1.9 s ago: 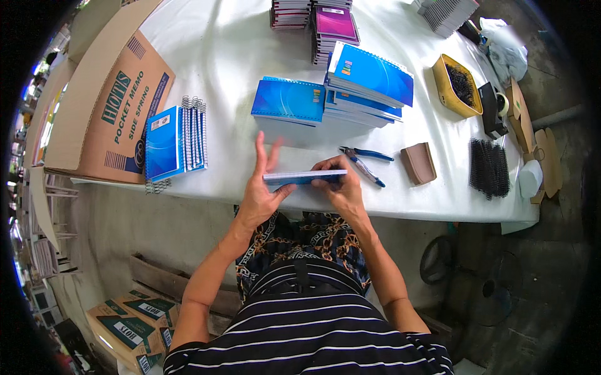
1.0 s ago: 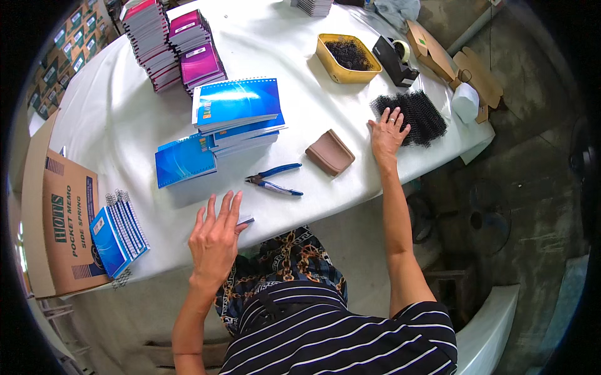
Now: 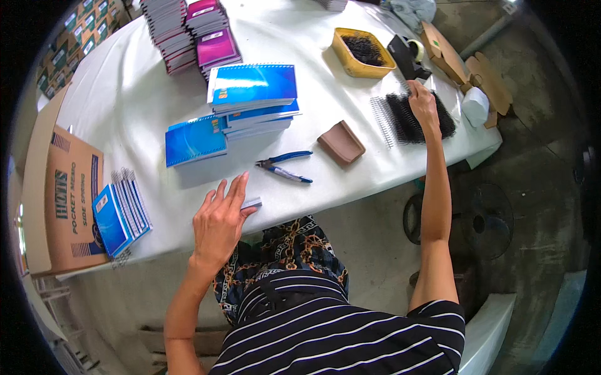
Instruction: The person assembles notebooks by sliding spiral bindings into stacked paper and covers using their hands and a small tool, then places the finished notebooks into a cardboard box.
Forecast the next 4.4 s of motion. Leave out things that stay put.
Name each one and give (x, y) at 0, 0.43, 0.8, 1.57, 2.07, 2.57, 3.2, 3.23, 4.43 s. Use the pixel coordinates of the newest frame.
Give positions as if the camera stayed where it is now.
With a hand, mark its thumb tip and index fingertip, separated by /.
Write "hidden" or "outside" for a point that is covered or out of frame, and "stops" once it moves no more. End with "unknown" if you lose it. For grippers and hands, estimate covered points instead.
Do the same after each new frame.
blue notebook: (246, 204) (248, 201) (245, 202) (227, 206) (240, 214) (233, 222) (223, 222) stops
black spiral coil: (409, 92) (278, 183) (280, 184) (276, 189) (286, 209) (269, 213) (252, 217) (255, 216) (236, 213)
brown pad tool: (341, 142) (341, 142) (341, 142) (341, 142) (349, 146) (263, 198) (243, 201) (245, 200) (219, 205)
left hand: (250, 210)/(246, 173) (255, 204)/(251, 170) (257, 202)/(252, 168) (261, 202)/(265, 169) (247, 219)/(254, 185) (239, 223)/(234, 173) (232, 223)/(221, 173) (232, 222)/(220, 172) (220, 218)/(186, 177)
right hand: (407, 91)/(408, 88) (279, 188)/(272, 179) (278, 191)/(272, 182) (272, 197)/(271, 183) (360, 165)/(343, 141) (277, 198)/(258, 193) (261, 204)/(244, 193) (261, 201)/(243, 193) (229, 201)/(220, 194)

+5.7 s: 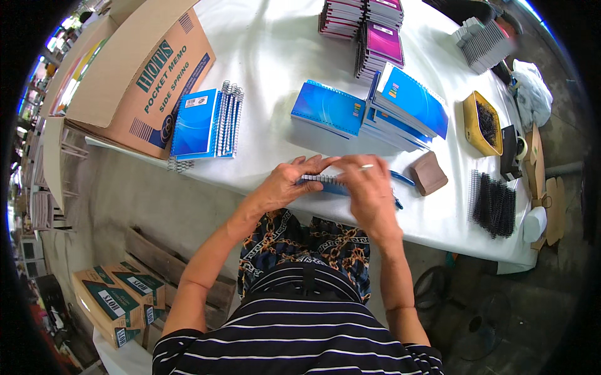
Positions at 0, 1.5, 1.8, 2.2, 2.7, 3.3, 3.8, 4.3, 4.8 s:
blue notebook: (327, 184) (204, 93) (195, 115) (195, 123) stops
blue notebook: (329, 107) (329, 107) (329, 107) (329, 103) (327, 97) (337, 191) (324, 188) (341, 190) (337, 189)
black spiral coil: (325, 178) (224, 92) (215, 116) stops
black spiral coil: hidden hidden hidden hidden hidden hidden hidden (472, 186) (452, 172)
blue-handled pliers: (394, 186) (383, 174) (391, 174) stops
left hand: (323, 193)/(329, 158) (229, 136)/(216, 93) (226, 158)/(210, 114) (294, 176)/(282, 130) (320, 177)/(303, 130) (316, 198)/(339, 167) (325, 191)/(302, 126) (344, 188)/(365, 164) (344, 193)/(361, 161)
right hand: (354, 180)/(348, 167) (386, 178)/(387, 164) (360, 163)/(359, 147) (341, 136)/(334, 114) (335, 115)/(335, 108) (345, 199)/(357, 178) (331, 192)/(335, 184) (464, 176)/(472, 174) (454, 179)/(452, 167)

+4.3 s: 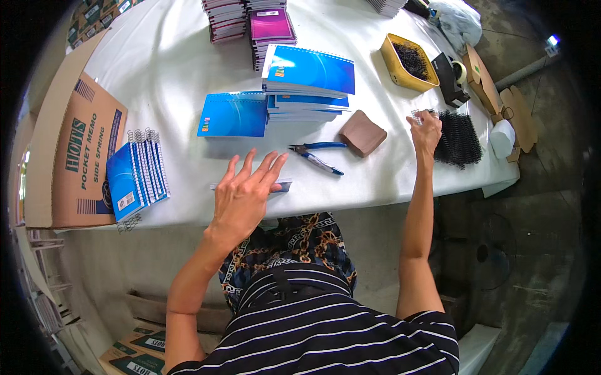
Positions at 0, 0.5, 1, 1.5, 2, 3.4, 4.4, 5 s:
blue notebook: (272, 187) (268, 188) (255, 190) (251, 188) (255, 200) (252, 188) (252, 185) (211, 133)
black spiral coil: (418, 127) (387, 121) (304, 177) (300, 177) (319, 195) (292, 188) (268, 179) (217, 126)
brown pad tool: (362, 133) (362, 133) (362, 133) (362, 133) (360, 132) (282, 173) (256, 164) (383, 135)
left hand: (275, 185)/(284, 154) (277, 189)/(279, 152) (278, 186)/(283, 152) (284, 188)/(290, 153) (288, 207)/(299, 172) (256, 188)/(254, 140) (253, 185)/(227, 134) (216, 151)/(215, 120)
right hand: (406, 120)/(414, 115) (392, 128)/(385, 116) (304, 183)/(302, 176) (300, 181)/(302, 166) (358, 150)/(360, 127) (306, 174)/(283, 169) (271, 164)/(265, 160) (373, 150)/(377, 133)

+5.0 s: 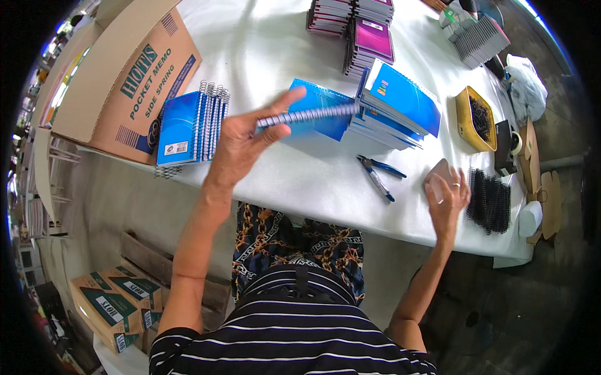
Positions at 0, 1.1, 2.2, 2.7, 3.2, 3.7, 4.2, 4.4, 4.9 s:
blue notebook: (308, 120) (314, 133) (172, 133) (181, 129) (185, 124) (190, 118) (180, 124) stops
blue notebook: (324, 103) (324, 103) (324, 103) (324, 103) (324, 103) (324, 103) (309, 104) (306, 122) (303, 136)
black spiral coil: (308, 114) (319, 129) (200, 117) (208, 122) (167, 133) (170, 126) (163, 128) stops
blue-handled pliers: (379, 173) (324, 181) (382, 179) stops
left hand: (298, 138)/(306, 108) (299, 147)/(312, 112) (160, 124)/(158, 105) (177, 97)/(167, 84) (217, 76)/(196, 83) (214, 71)/(199, 90) (216, 70)/(212, 62) (251, 123)/(268, 123) (274, 142)/(266, 115)
right hand: (423, 189)/(432, 174) (322, 181)/(317, 174) (188, 165)/(178, 149) (202, 205)/(205, 196) (180, 172)/(176, 165) (200, 178)/(191, 173) (312, 131)/(306, 111) (323, 141)/(315, 122) (321, 137)/(321, 106)

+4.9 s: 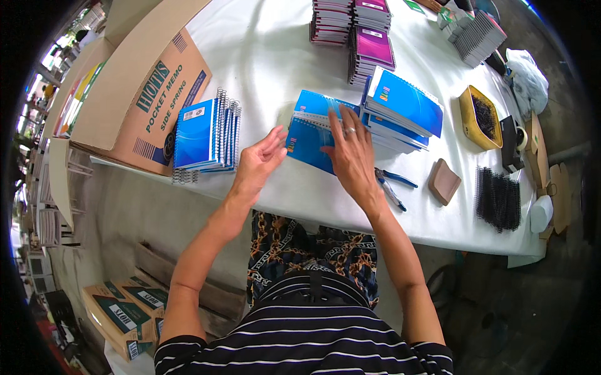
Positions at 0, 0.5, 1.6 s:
blue notebook: (315, 145) (335, 184) (360, 191)
left hand: (288, 151)/(279, 126) (312, 191)/(320, 152) (355, 194)/(365, 160)
right hand: (332, 146)/(330, 115) (344, 192)/(347, 172) (476, 173)/(479, 176)

